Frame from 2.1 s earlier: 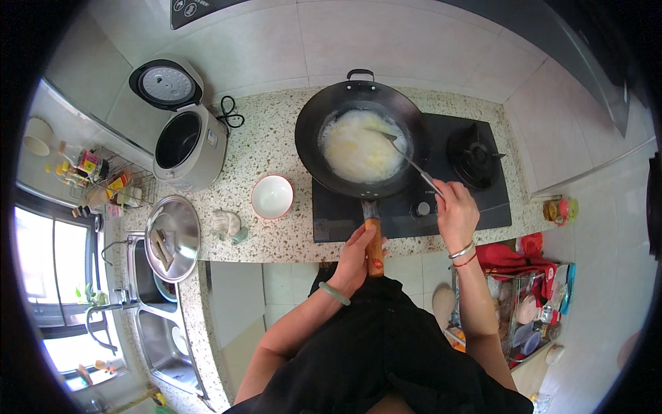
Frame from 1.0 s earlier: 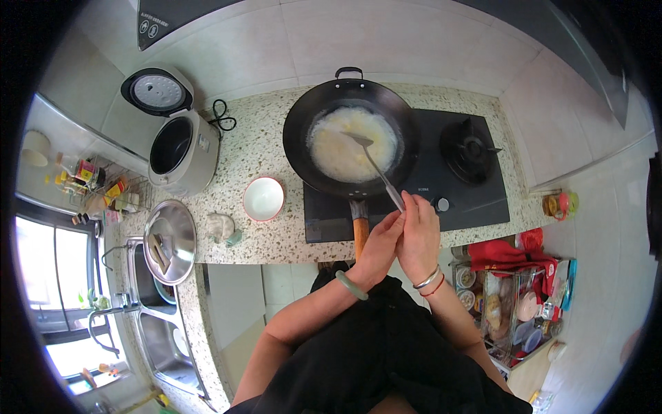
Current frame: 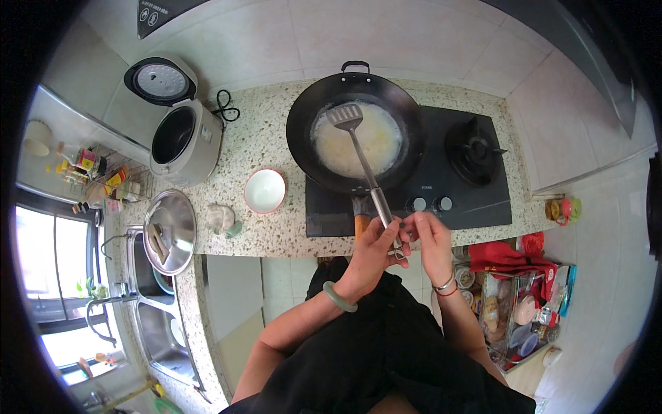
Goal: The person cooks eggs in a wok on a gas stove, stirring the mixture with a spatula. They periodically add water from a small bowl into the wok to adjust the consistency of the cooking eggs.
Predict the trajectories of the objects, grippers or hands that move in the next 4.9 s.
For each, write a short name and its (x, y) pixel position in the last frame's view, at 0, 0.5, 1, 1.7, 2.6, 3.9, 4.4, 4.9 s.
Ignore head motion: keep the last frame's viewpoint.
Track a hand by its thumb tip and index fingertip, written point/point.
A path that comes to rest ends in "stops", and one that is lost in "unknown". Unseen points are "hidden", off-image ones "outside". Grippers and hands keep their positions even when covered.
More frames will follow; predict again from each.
slotted metal spatula: (368, 174) (374, 178) (374, 178) (373, 179) (374, 179) (385, 180) stops
left hand: (394, 223)/(402, 223) (401, 231)/(409, 233) (397, 231)/(405, 233) (394, 231)/(400, 237) (396, 231)/(403, 231) (413, 222)/(418, 220) stops
right hand: (419, 214)/(408, 222) (415, 223)/(399, 234) (408, 226)/(396, 235) (405, 226)/(397, 237) (421, 210)/(417, 214) (415, 209)/(416, 197) stops

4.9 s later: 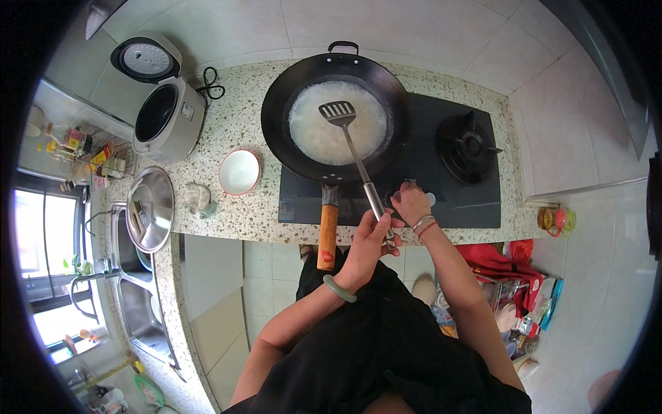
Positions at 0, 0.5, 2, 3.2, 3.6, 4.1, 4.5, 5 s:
slotted metal spatula: (361, 167) (359, 168) (359, 169) (386, 145) (410, 161) (349, 133) (399, 149) (375, 145)
left hand: (385, 215)/(393, 213) (383, 215)/(391, 214) (382, 216)/(390, 214) (377, 215)/(377, 201) (356, 201)/(356, 188) (290, 180)/(296, 176) (271, 180)/(278, 179) (261, 186)/(270, 186)
right hand: (393, 198)/(403, 191) (393, 192)/(408, 188) (400, 186)/(410, 197) (426, 186)/(430, 169) (445, 178)/(446, 167) (386, 150)/(389, 142) (443, 175)/(445, 162) (402, 182)/(406, 167)

